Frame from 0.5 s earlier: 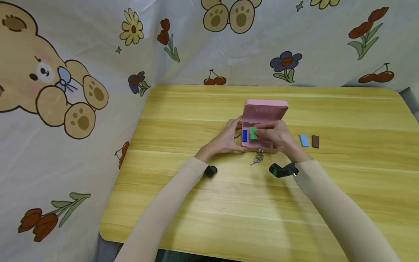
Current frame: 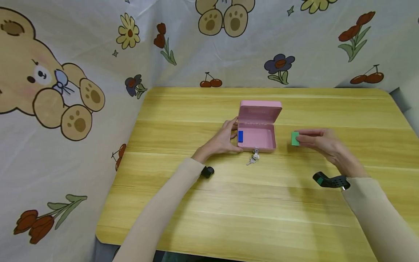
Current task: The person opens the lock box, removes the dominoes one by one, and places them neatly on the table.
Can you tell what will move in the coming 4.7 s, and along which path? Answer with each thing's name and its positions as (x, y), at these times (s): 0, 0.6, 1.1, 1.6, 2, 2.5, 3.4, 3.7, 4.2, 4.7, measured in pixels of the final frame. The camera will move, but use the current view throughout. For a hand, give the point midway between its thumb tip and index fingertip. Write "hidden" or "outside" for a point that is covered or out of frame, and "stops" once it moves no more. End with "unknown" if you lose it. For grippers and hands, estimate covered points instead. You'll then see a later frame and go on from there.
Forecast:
green domino: (295, 138) (317, 142) stops
right hand: (297, 135) (324, 138) (321, 139) unknown

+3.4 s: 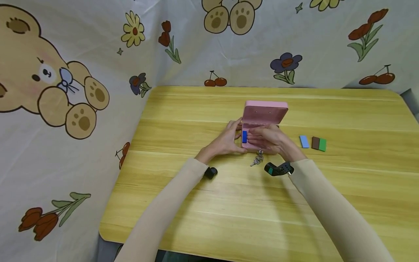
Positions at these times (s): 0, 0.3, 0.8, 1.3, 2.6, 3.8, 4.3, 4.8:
dark blue domino: (245, 137) (245, 137) (245, 137) (245, 136) (245, 137) (318, 142) (323, 144) (329, 146)
right hand: (252, 130) (252, 131) (252, 132) (252, 131) (250, 133) (326, 141) unknown

